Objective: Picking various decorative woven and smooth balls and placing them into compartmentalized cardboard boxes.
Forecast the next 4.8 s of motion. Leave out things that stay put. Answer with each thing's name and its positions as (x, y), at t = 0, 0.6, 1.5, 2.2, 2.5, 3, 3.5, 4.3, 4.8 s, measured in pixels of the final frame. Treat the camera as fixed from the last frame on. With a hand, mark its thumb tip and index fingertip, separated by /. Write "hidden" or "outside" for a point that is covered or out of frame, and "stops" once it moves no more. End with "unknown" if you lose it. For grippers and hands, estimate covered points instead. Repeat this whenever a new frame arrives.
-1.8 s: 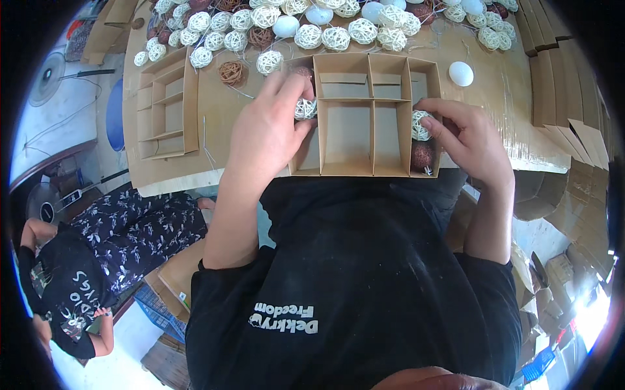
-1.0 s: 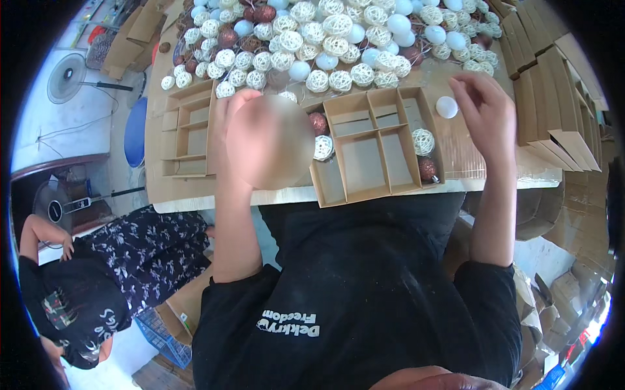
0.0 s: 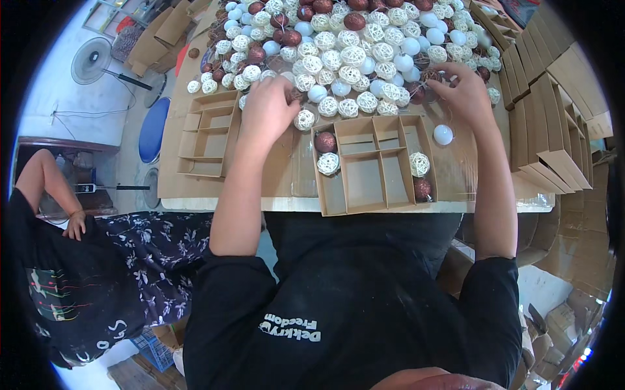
brown woven ball: (295, 95) (287, 102) (281, 106) (329, 190) (334, 191) (330, 184) (333, 185) (339, 202) (341, 208)
brown woven ball: (435, 77) (444, 98) (418, 125) (416, 139) (418, 142) (418, 142) (418, 142) (411, 129) (404, 117)
smooth white ball: (442, 135) (442, 135) (442, 135) (442, 135) (442, 135) (442, 109) (458, 87) hidden hidden
left hand: (294, 101)/(287, 88) (290, 107)/(282, 92) (293, 119)/(278, 96) (335, 203)/(336, 185) (337, 202)/(339, 184) (336, 194)/(331, 178) (327, 186)/(320, 173) (340, 231)/(343, 196) (338, 228)/(349, 202)
right hand: (432, 83)/(436, 67) (454, 102)/(446, 87) (425, 127)/(427, 119) (416, 142)/(422, 127) (451, 124)/(453, 112) (446, 116)/(446, 100) (462, 97)/(466, 82) (415, 134)/(417, 120) (408, 118)/(416, 101)

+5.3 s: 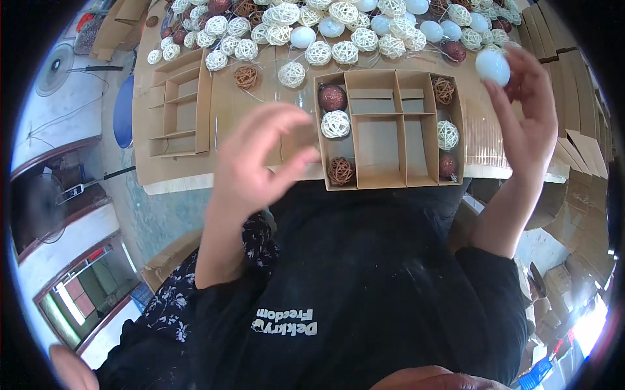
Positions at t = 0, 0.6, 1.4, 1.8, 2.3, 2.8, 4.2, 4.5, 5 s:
compartmented cardboard box: (389, 129) (389, 129) (389, 129) (389, 129) (389, 129) (389, 129) (389, 129) (429, 72) hidden
white woven ball: (335, 124) (335, 124) (335, 124) (335, 124) (335, 124) (335, 124) (335, 124) (352, 38) hidden
white woven ball: (446, 135) (446, 135) (446, 135) (446, 135) (446, 135) (446, 135) (446, 135) (507, 101) hidden
brown woven ball: (340, 171) (340, 171) (340, 171) (340, 171) (340, 171) (340, 171) (340, 171) (360, 118) hidden
brown woven ball: (443, 91) (443, 91) (443, 91) (443, 91) (443, 91) (443, 91) (443, 91) (506, 36) hidden
brown woven ball: (246, 76) (244, 78) (253, 86) (266, 76) stops
smooth white ball: (492, 67) (459, 97) (439, 111) (440, 114) (436, 110) (437, 109) (435, 116) (498, 69) hidden
smooth white ball: (303, 37) (303, 37) (303, 37) (303, 37) (292, 38) (331, 140) (332, 146) (352, 89) hidden
left hand: (311, 149)/(304, 112) (251, 88)/(242, 67) (258, 99)/(255, 76) (275, 55)/(278, 41) (294, 49)/(291, 27) (332, 160)/(329, 133) (348, 167)/(334, 151) (320, 155)/(290, 120) (326, 128)/(321, 114)
right hand: (486, 78)/(497, 51) (454, 113)/(465, 92) (447, 120)/(456, 107) (444, 117)/(447, 108) (442, 114)/(442, 102) (443, 111)/(443, 100) (453, 131)/(456, 129) (521, 84)/(516, 77) unknown

